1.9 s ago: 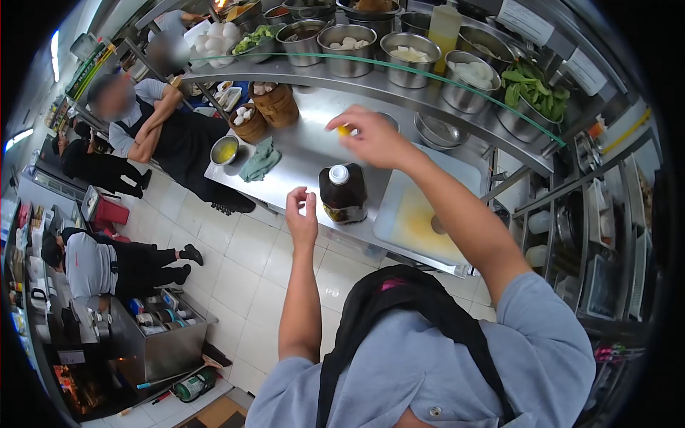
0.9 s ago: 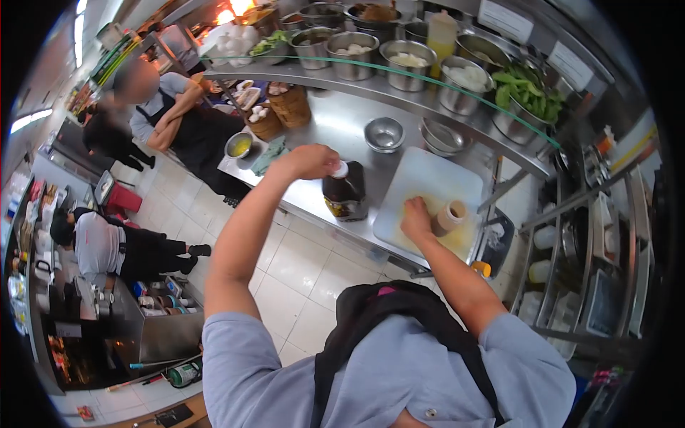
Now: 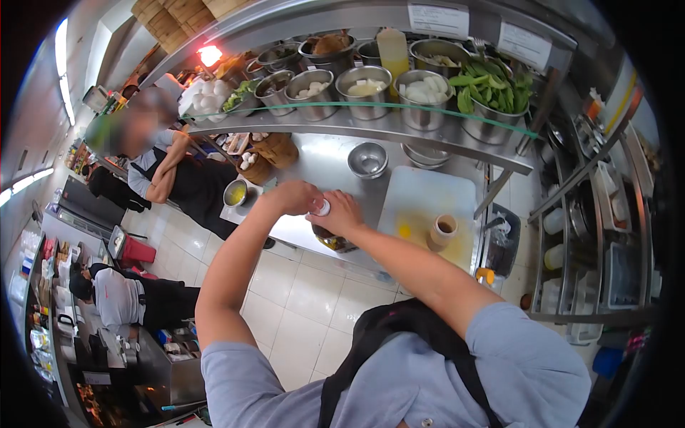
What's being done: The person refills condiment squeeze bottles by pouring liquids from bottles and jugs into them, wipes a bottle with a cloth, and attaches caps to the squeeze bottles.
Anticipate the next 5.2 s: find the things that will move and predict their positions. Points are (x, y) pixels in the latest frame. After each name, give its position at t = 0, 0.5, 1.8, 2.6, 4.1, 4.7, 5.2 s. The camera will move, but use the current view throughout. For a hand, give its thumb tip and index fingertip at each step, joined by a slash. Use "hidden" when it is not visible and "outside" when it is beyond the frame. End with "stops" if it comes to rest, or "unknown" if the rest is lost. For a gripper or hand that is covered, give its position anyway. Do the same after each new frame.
large plastic jug of dark oil: (332, 230) (339, 228) (339, 227) (336, 224) (338, 223) (340, 255) (392, 259)
white pull-ring seal: (321, 207) (325, 208) (323, 208) (292, 223) hidden hidden hidden
left hand: (314, 210)/(316, 207) (315, 212)/(318, 205) (333, 213)/(320, 220) (278, 223)/(291, 234) (344, 229)/(352, 230) (326, 254)/(328, 269) (399, 248)/(386, 266)
right hand: (313, 221)/(322, 199) (325, 237)/(315, 208) (324, 231)/(320, 202) (324, 232)/(320, 202) (500, 321)/(500, 317) (500, 314)/(500, 312) (495, 312)/(492, 314)

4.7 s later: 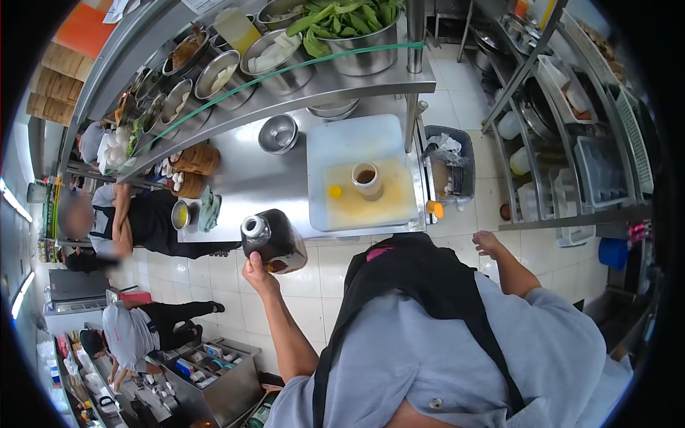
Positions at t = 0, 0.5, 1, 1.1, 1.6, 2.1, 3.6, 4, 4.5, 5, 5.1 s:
large plastic jug of dark oil: (274, 241) (327, 226) (333, 218) stops
left hand: (250, 250)/(262, 261) (313, 221)/(309, 241) (333, 201)/(321, 224) (332, 200)/(319, 225) (331, 205)/(315, 228) (335, 205)/(316, 226) (338, 204)/(316, 225) stops
right hand: (472, 240)/(472, 237) (467, 239)/(465, 241) (474, 251)/(472, 252) (474, 250)/(473, 251) (473, 241)/(471, 240) stops

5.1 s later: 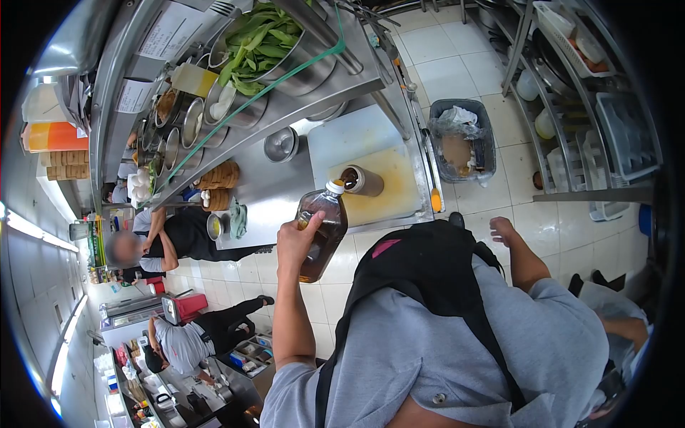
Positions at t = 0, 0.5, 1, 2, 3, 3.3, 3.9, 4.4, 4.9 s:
large plastic jug of dark oil: (320, 233) (319, 232) (320, 225) (295, 274) (318, 304) (339, 310) (367, 320) (357, 325) (358, 325)
small yellow jug cap: hidden hidden hidden (310, 207) (260, 339) (276, 370) (308, 375) (311, 347) (306, 344)
left hand: (321, 213)/(309, 237) (319, 213)/(308, 235) (312, 214)/(313, 228) (274, 290)/(292, 294) (299, 315)/(320, 319) (321, 323)/(341, 329) (345, 332)/(367, 335) stops
right hand: (490, 222)/(489, 221) (489, 220)/(488, 218) (489, 218)/(488, 217) (345, 205)/(330, 196) (299, 297)/(286, 292) (327, 316)/(311, 323) (347, 333)/(337, 320) (341, 319)/(336, 306) (333, 325)/(332, 314)

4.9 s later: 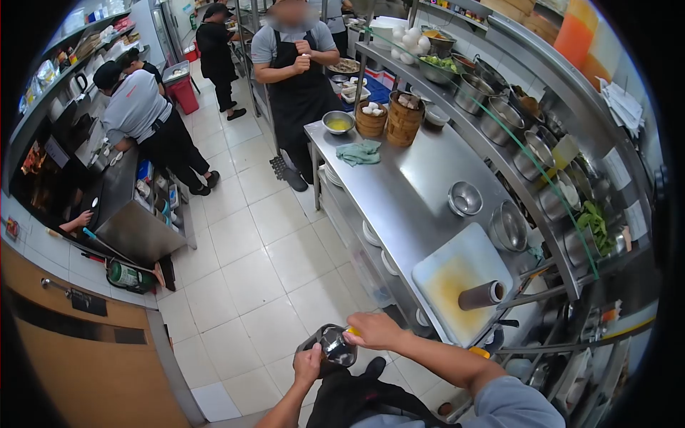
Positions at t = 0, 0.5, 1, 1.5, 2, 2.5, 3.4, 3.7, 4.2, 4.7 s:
large plastic jug of dark oil: (329, 349) (330, 333) (368, 321) (390, 323) (381, 319) (400, 317) hidden hidden hidden hidden
small yellow jug cap: (351, 333) (380, 322) (394, 316) (408, 332) (406, 322) hidden hidden hidden hidden hidden
translucent squeeze bottle for dark oil: (482, 295) (482, 295) (482, 295) (482, 295) (482, 295) (482, 295) (482, 295) (482, 295) (492, 301) (555, 362)
left hand: (317, 343)/(317, 362) (329, 328)/(328, 341) (372, 316)/(370, 327) (393, 315)/(390, 320) (387, 313)/(384, 321) (404, 315)/(403, 321) (470, 287)/(479, 273) (476, 296)/(478, 284) (437, 319)/(440, 310) (540, 342)/(542, 336)
right hand: (346, 334)/(354, 325) (357, 317)/(363, 328) (386, 385)/(398, 379) (387, 383)/(399, 375) (387, 383)/(399, 376) (389, 381)/(400, 374) (436, 348)/(445, 340) (482, 302)/(506, 295) (492, 314)/(506, 297) (558, 373)/(568, 356)

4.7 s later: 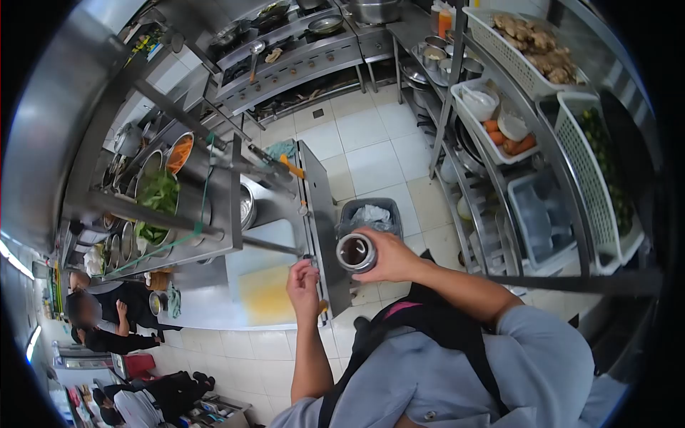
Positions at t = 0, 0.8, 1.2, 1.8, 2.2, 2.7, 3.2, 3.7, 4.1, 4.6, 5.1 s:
translucent squeeze bottle for dark oil: (356, 254) (371, 76) (340, 52) (267, 74) (223, 108) (208, 154) (221, 149) (241, 125) (275, 87) (326, 41) (370, 11)
white nozzle cap: hidden hidden (231, 186) (231, 186) (228, 178) (191, 140) (203, 139) (225, 114) (266, 71) (320, 29) outside
left hand: (311, 270)/(307, 262) (352, 122)/(349, 117) (300, 87)/(296, 86) (237, 166)/(227, 179) (228, 172)/(223, 184) (192, 133)/(183, 142) (207, 128)/(196, 137) (224, 107)/(218, 115) (261, 68)/(262, 69) (310, 30)/(324, 26) (360, 3)/outside
right hand: (357, 276)/(353, 236) (363, 80)/(364, 66) (335, 55)/(333, 46) (268, 72)/(258, 71) (226, 103)/(214, 109) (209, 142)/(197, 156) (219, 141)/(211, 154) (237, 115)/(235, 125) (272, 75)/(278, 78) (315, 34)/(329, 33) (355, 7)/(371, 4)

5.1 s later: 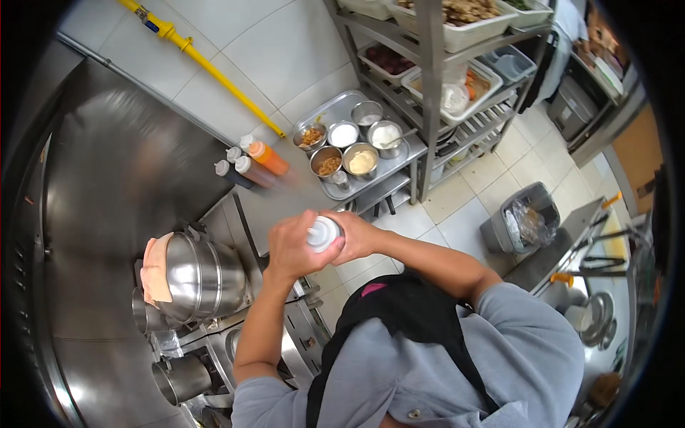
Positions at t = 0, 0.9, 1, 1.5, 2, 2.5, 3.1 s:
translucent squeeze bottle for dark oil: (332, 232) (249, 198) (250, 203) (239, 190) (257, 176) hidden hidden
white nozzle cap: (320, 233) (221, 191) (223, 194) (226, 184) hidden hidden hidden
nearly empty capped squeeze bottle: (578, 317) (578, 317) (578, 317) (578, 317) (578, 317) (578, 317) (576, 351)
left hand: (338, 240)/(317, 223) (232, 188)/(215, 182) (235, 192)/(218, 185) (233, 180)/(221, 183) (243, 167)/(239, 165) (550, 283)/(556, 275) (574, 366)/(589, 354)
right hand: (330, 260)/(317, 227) (258, 189)/(256, 202) (257, 194)/(257, 206) (289, 196)/(290, 216) (444, 268)/(442, 270) (542, 358)/(541, 360) (570, 350)/(578, 347)

